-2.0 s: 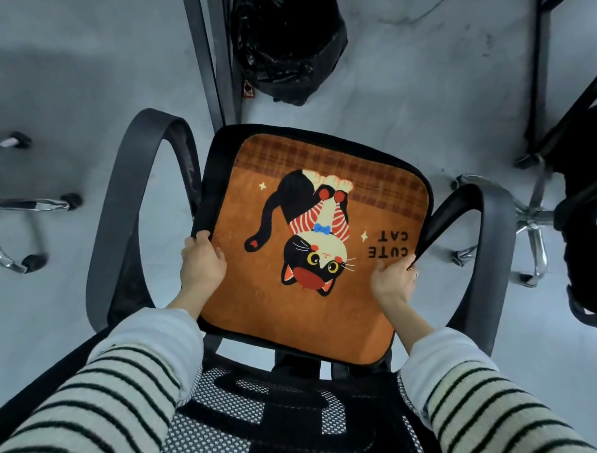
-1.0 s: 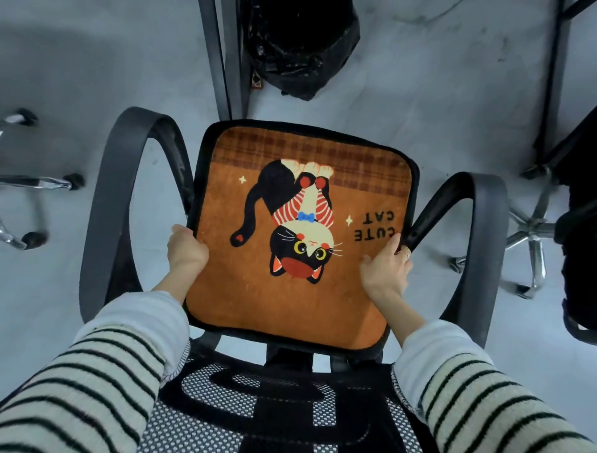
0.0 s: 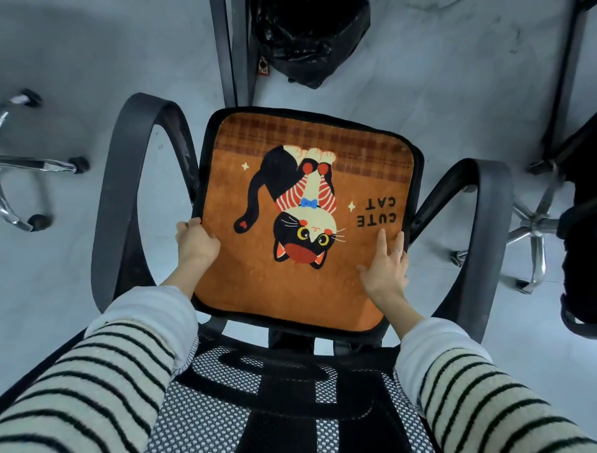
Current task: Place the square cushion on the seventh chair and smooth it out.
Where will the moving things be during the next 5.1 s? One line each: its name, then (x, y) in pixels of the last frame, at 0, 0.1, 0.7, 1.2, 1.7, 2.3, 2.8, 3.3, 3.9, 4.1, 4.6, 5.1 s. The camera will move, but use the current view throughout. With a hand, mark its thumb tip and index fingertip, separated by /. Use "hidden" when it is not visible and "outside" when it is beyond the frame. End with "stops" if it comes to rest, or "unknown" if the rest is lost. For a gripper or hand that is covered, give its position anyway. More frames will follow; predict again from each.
orange square cat cushion: (304, 220) (304, 221) (283, 216) (283, 216) (283, 216) hidden hidden hidden hidden hidden hidden hidden
left hand: (209, 234)/(195, 218) (209, 234)/(196, 217) (233, 251)/(226, 234) outside unknown
right hand: (362, 265)/(386, 229) (362, 269)/(385, 232) (359, 268)/(378, 231) (163, 409)/(210, 322) unknown

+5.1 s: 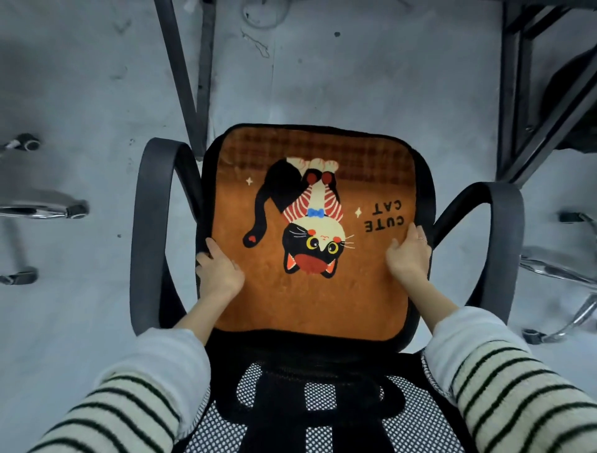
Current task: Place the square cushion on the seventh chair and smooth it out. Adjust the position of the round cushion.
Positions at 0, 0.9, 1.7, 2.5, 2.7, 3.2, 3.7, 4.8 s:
orange square cat cushion: (311, 231) (314, 234) (316, 238) (313, 242) (298, 245) (298, 245) (298, 245) hidden
left hand: (230, 260)/(205, 235) (223, 277)/(207, 243) (223, 282)/(209, 247) (222, 283)/(207, 248) (232, 273)/(227, 248) outside unknown
right hand: (397, 238)/(415, 222) (408, 249)/(418, 232) (400, 254)/(417, 238) (388, 258)/(402, 239) (363, 262)/(368, 248) outside unknown

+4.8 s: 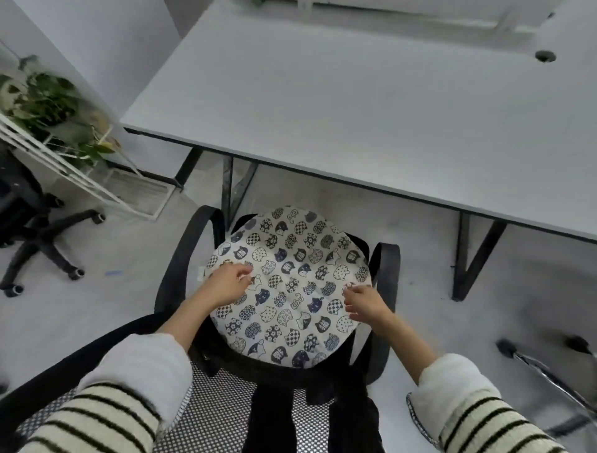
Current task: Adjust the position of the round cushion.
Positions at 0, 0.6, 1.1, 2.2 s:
left hand: (250, 275)/(251, 267) (247, 251)/(236, 233) (236, 274)/(220, 261) (232, 285)/(223, 270)
right hand: (343, 291)/(342, 297) (336, 295)/(363, 308) (337, 279)/(357, 279) (324, 309)/(337, 297)

